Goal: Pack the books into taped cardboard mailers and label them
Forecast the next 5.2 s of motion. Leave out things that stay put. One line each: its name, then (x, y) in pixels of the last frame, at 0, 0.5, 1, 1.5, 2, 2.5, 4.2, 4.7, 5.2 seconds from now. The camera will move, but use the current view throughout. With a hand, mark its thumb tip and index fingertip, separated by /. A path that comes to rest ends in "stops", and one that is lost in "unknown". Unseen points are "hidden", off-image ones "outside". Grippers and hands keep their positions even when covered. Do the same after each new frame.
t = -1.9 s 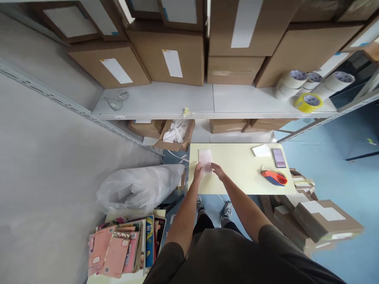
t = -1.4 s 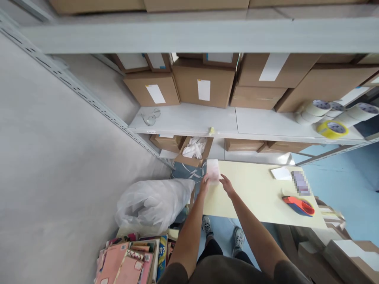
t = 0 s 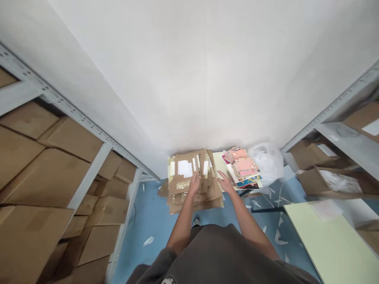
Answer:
small cardboard mailer box with white labels: (184, 172) (183, 174) (182, 177) (190, 171) (202, 171) (183, 170) (172, 171) (164, 168) (211, 165)
left hand: (201, 176)/(199, 172) (171, 190)/(170, 188) (172, 191)/(170, 190) (178, 185)/(176, 181) (187, 179)/(185, 178) (176, 186)/(172, 185) (157, 188)/(155, 186) (147, 185)/(145, 183) (193, 174)/(191, 170)
right hand: (217, 178)/(216, 172) (187, 188)/(184, 182) (197, 182)/(197, 175) (202, 177)/(203, 174) (214, 181)/(216, 178) (194, 176)/(195, 173) unknown

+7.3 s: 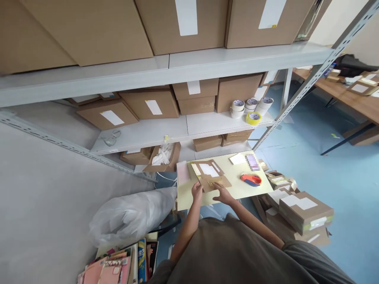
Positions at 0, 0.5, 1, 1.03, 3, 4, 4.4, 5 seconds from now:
small cardboard mailer box with white labels: (210, 174) (217, 172) (215, 175) (215, 175) (212, 178) (217, 177) (218, 178) (220, 179)
orange and blue tape dispenser: (251, 180) (251, 180) (251, 180) (251, 180) (251, 180) (247, 177) (248, 175) (224, 174)
left hand: (205, 184)/(201, 181) (204, 163)/(198, 159) unknown
right hand: (214, 197)/(212, 183) (235, 182)/(231, 178) (226, 181)/(228, 170) (226, 181)/(228, 170) unknown

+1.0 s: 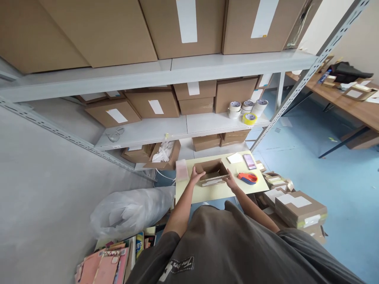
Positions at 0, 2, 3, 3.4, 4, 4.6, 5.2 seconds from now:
small cardboard mailer box with white labels: (212, 172) (209, 175) (214, 175) (215, 176) stops
orange and blue tape dispenser: (248, 178) (248, 178) (244, 176) (245, 173) (221, 171) (221, 170) (224, 169)

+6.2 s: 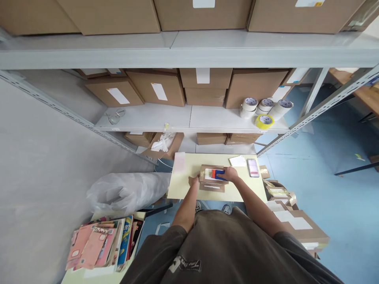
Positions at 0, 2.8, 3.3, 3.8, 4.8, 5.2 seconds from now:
small cardboard mailer box with white labels: hidden (217, 171) (217, 162) (219, 167) stops
orange and blue tape dispenser: (219, 174) (247, 183) stops

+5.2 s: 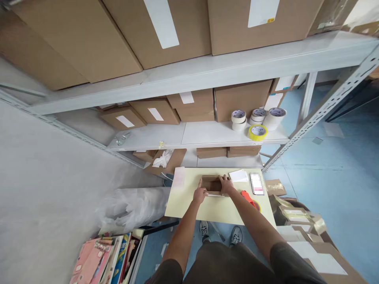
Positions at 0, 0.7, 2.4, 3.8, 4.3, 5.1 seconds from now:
pale pink wrapped book: (179, 177) (179, 177) (176, 177) (200, 189) stops
small cardboard mailer box with white labels: (213, 185) (203, 190) (203, 191) (202, 189) (207, 189) (205, 186)
left hand: (208, 194)/(208, 194) (199, 200)/(199, 195) (171, 182)/(173, 178) (189, 187)/(191, 185) (204, 202)/(202, 187) (206, 192)/(207, 190)
right hand: (216, 192)/(218, 174) (208, 186)/(213, 178) (181, 181)/(182, 177) (220, 191)/(221, 182) (223, 195)/(229, 188) (213, 199)/(212, 189)

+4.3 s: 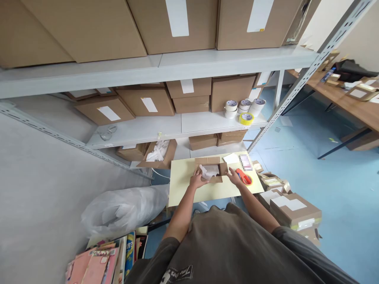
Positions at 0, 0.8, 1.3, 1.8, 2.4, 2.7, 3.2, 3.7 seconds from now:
left hand: (209, 182)/(204, 171) (209, 174)/(209, 172) (205, 185)/(204, 174) (202, 174)/(200, 168) stops
right hand: (225, 172)/(227, 167) (215, 179)/(213, 171) (215, 178)/(213, 174) (216, 171)/(217, 167) (217, 173)/(221, 168) (218, 172)/(222, 168) (241, 173)/(243, 172) (238, 178)/(239, 175)

